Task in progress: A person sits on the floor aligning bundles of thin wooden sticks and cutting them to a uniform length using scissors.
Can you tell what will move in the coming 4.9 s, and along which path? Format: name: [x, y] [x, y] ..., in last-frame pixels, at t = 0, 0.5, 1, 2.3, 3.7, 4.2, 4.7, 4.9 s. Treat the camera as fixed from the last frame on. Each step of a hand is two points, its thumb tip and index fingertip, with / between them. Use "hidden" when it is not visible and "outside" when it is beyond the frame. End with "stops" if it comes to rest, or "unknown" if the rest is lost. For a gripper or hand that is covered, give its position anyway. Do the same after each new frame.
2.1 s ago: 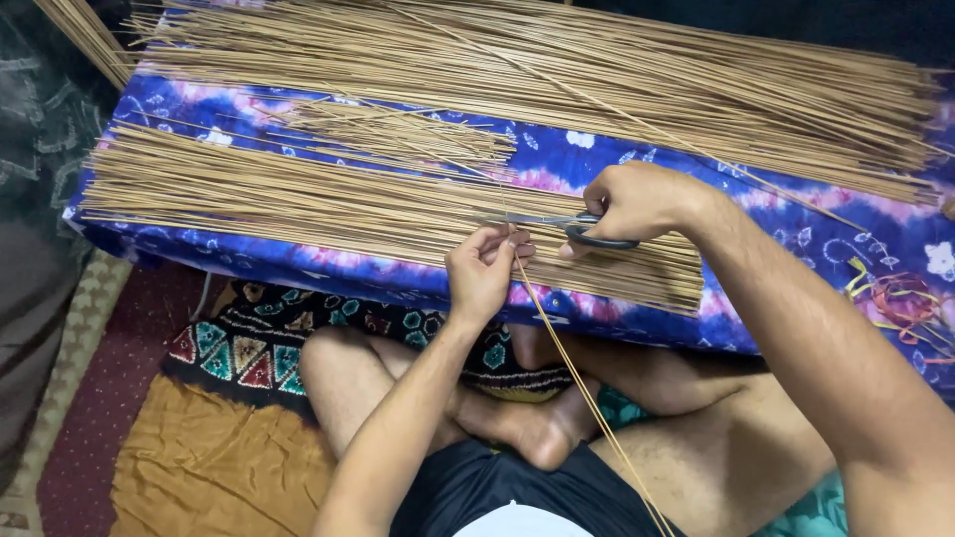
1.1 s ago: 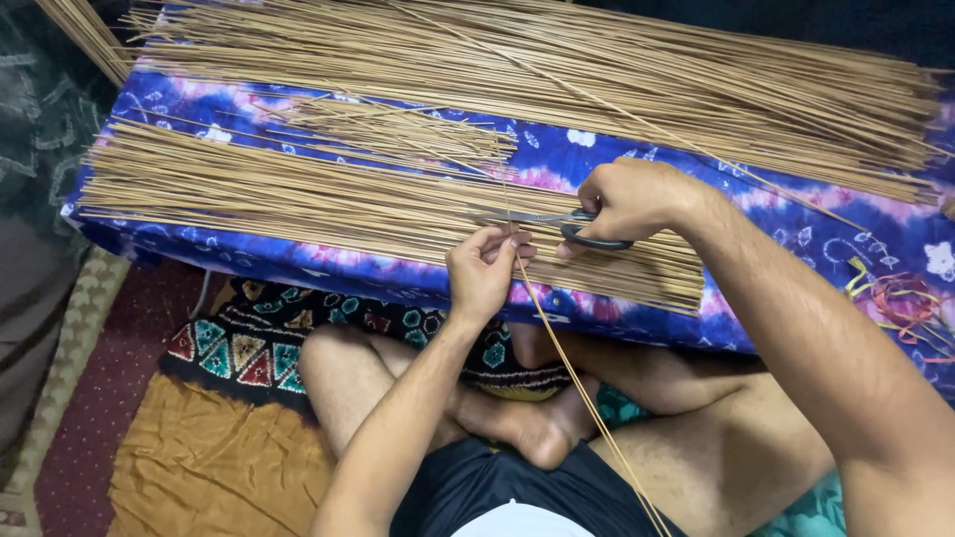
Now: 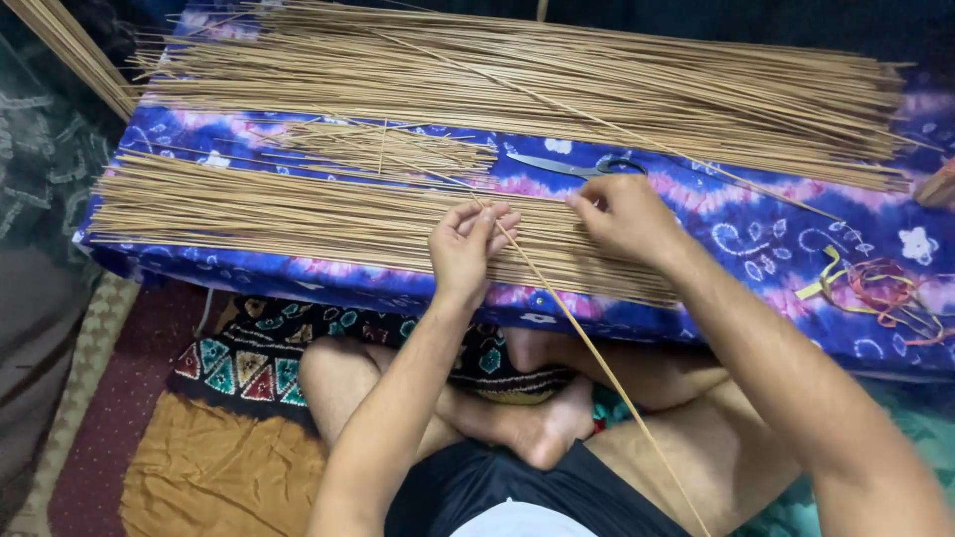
pair of thin wooden sticks: [589, 346] [630, 267] [721, 296] [561, 249] hidden hidden hidden hidden
left hand: [485, 211]/[482, 202] [373, 179]/[369, 174] [534, 246]/[537, 228] [516, 246]/[516, 243] [526, 235]/[529, 208] [539, 245]/[536, 208] stops
right hand: [581, 210]/[578, 210] [592, 259]/[586, 274] [570, 256]/[565, 258] [624, 260]/[621, 261] [690, 250]/[707, 229] [708, 284]/[725, 246] [694, 305]/[718, 260] [699, 294]/[725, 254]

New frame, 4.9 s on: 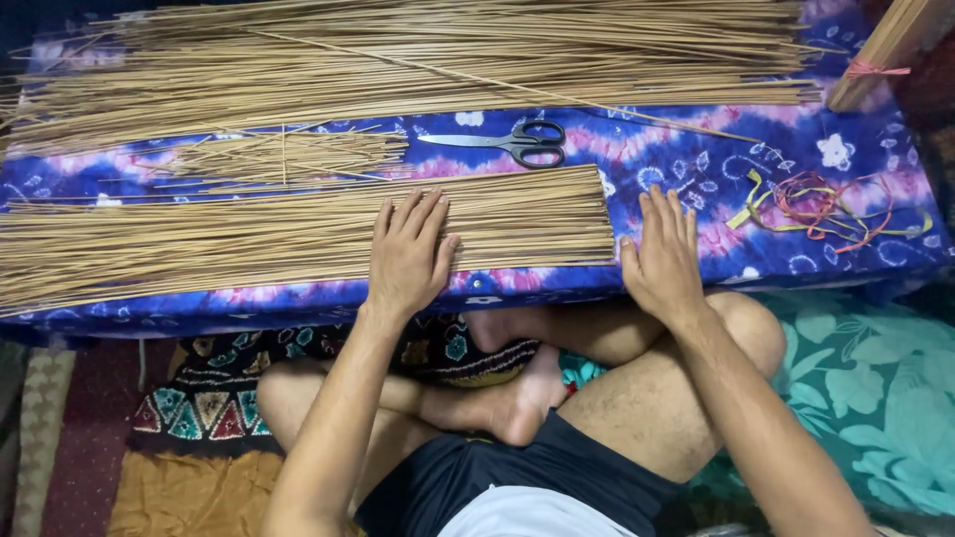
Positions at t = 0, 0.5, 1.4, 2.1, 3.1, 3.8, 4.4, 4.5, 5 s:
long thin wooden stick: [507, 85] [507, 85] [507, 85] [507, 85] [492, 92] [503, 146] [448, 205] [446, 205] hidden
left hand: [458, 236]/[446, 199] [458, 236]/[445, 198] [457, 237]/[445, 200] [458, 236]/[446, 199] [455, 216]/[444, 189] [451, 208]/[449, 181] [397, 220]/[404, 218] [397, 220]/[402, 219] [464, 223]/[466, 225]
right hand: [626, 246]/[642, 200] [623, 237]/[644, 192] [619, 217]/[645, 174] [618, 198]/[644, 158] [534, 111]/[536, 98] [537, 153]/[538, 148] [574, 199]/[573, 194] [580, 199]/[580, 194] [562, 226]/[558, 219]

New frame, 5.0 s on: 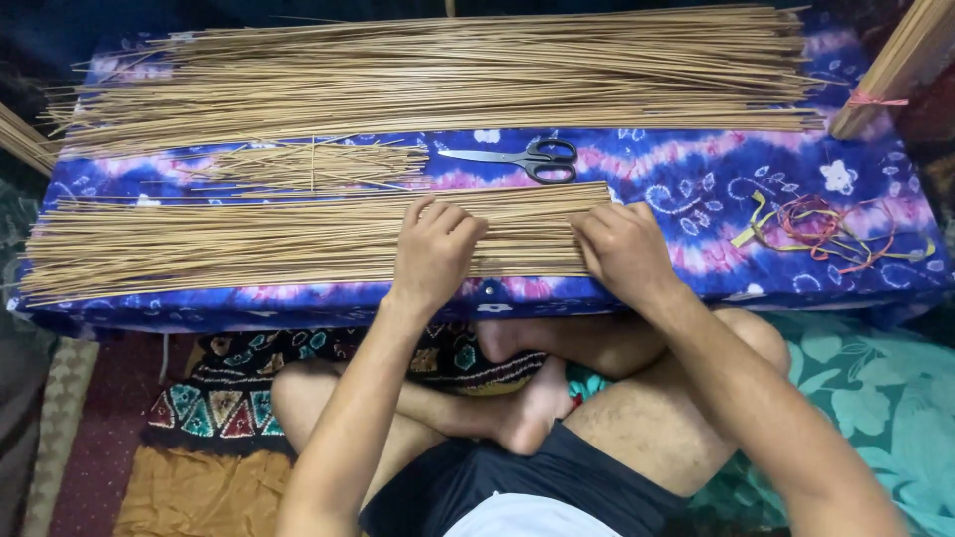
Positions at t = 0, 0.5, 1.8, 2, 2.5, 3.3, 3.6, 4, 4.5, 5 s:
pair of thin wooden sticks: hidden hidden hidden hidden [343, 267] [355, 279] [353, 279] [352, 275] [357, 277] [388, 260]
left hand: [483, 225]/[485, 228] [473, 213]/[473, 216] [470, 226]/[465, 228] [470, 226]/[466, 229] [477, 238]/[487, 233] [486, 244]/[497, 243] [483, 242]/[494, 242] [492, 238]/[502, 244] [497, 251]/[500, 250] [499, 252]/[495, 262]
right hand: [577, 233]/[572, 225] [622, 219]/[618, 215] [621, 219]/[617, 212] [617, 220]/[612, 213] [633, 208]/[633, 195] [627, 220]/[650, 185] [625, 230]/[658, 181] [578, 229]/[564, 204] [564, 252]/[566, 257] [539, 266]/[538, 267]

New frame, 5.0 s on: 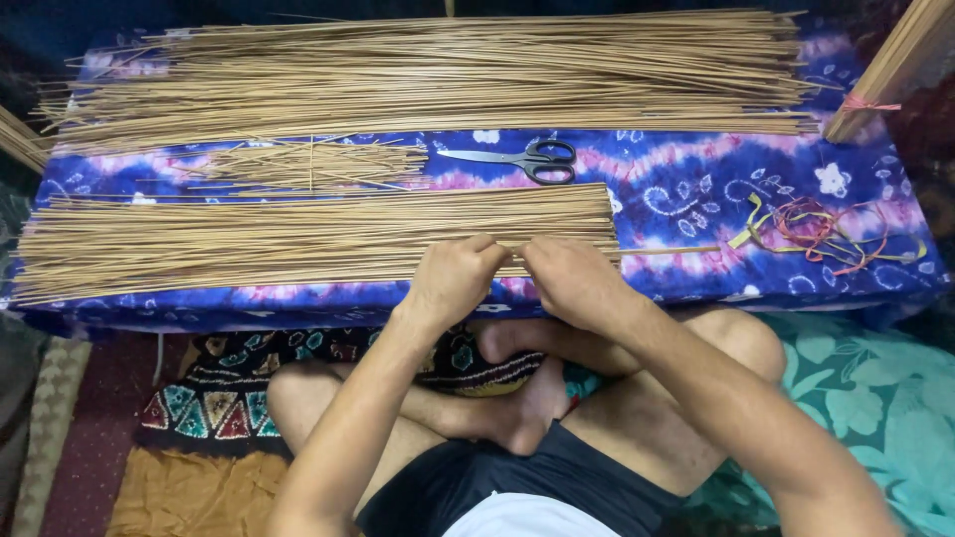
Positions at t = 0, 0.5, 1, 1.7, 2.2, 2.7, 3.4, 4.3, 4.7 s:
pair of thin wooden sticks: [388, 260] [489, 243] [582, 249] [651, 262] [693, 289] [688, 323] [620, 287] [535, 330] [532, 335]
left hand: [499, 252]/[495, 262] [466, 244]/[466, 247] [461, 250]/[460, 251] [475, 243]/[473, 242] [503, 260]/[497, 259] [496, 254]/[492, 256] [460, 232]/[466, 227] [436, 232]/[431, 222] [435, 238]/[432, 229]
right hand: [540, 267]/[538, 268] [584, 253]/[581, 254] [592, 260]/[581, 259] [586, 261]/[580, 261] [548, 278]/[532, 267] [547, 285]/[534, 272] [556, 254]/[534, 258] [520, 277]/[518, 273] [549, 163]/[554, 151]

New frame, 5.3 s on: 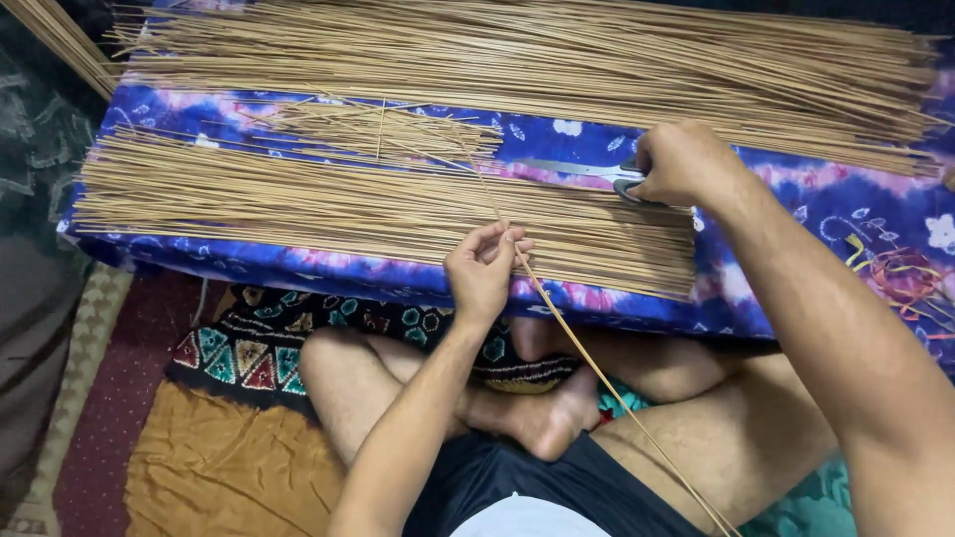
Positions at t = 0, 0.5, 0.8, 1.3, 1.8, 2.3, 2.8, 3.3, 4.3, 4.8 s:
black-handled scissors: [609, 175] [580, 216] [565, 216] [564, 215] [570, 214] [578, 200] [611, 162] stops
pair of thin wooden sticks: [585, 355] [591, 369] [590, 370] [588, 370] [589, 371] [589, 375] [588, 373] [624, 373] [759, 294] [741, 292]
left hand: [509, 236]/[506, 222] [512, 241]/[511, 229] [513, 242]/[513, 232] [513, 244]/[513, 234] [515, 246]/[515, 236] [514, 244]/[514, 231] [511, 243]/[510, 231] [482, 211]/[476, 203] [544, 247]/[546, 244] [538, 258]/[536, 259]
right hand: [636, 194]/[647, 177] [583, 241]/[625, 225] [571, 244]/[609, 224] [569, 245]/[609, 223] [573, 244]/[611, 218] [580, 233]/[613, 209] [650, 179]/[649, 161] [548, 274]/[543, 290] [577, 263]/[574, 268] [584, 272]/[575, 274]

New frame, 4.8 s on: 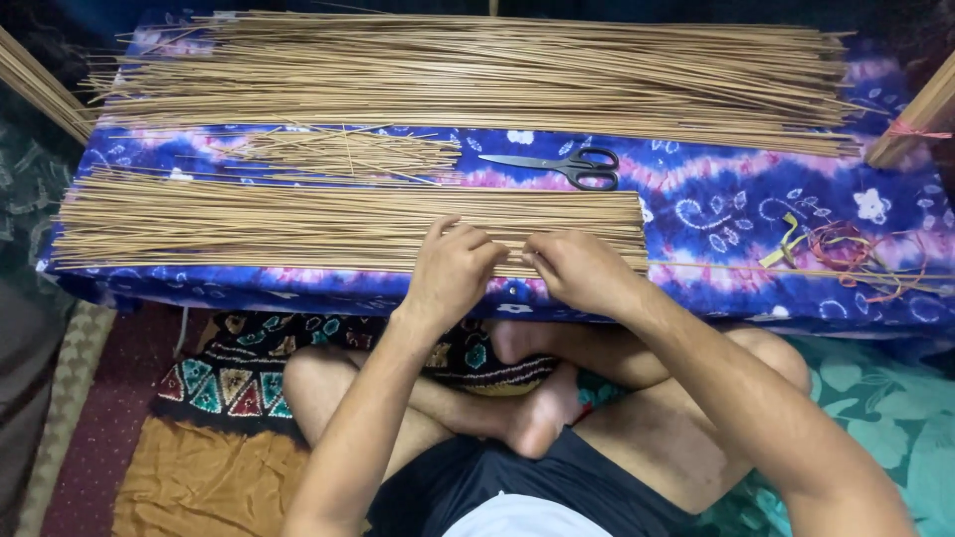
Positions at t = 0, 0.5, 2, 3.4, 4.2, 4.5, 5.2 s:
pair of thin wooden sticks: [686, 265] [576, 243] hidden hidden hidden hidden hidden
left hand: [501, 253]/[499, 254] [489, 248]/[490, 248] [485, 226]/[484, 226] [487, 212]/[490, 208] [329, 167]/[344, 164] [351, 165]/[350, 170] [366, 104]/[358, 102]
right hand: [543, 261]/[535, 265] [574, 250]/[569, 250] [620, 235]/[611, 234] [663, 213]/[659, 206] [576, 182]/[570, 175] [534, 166]/[530, 160] [467, 150]/[463, 146]

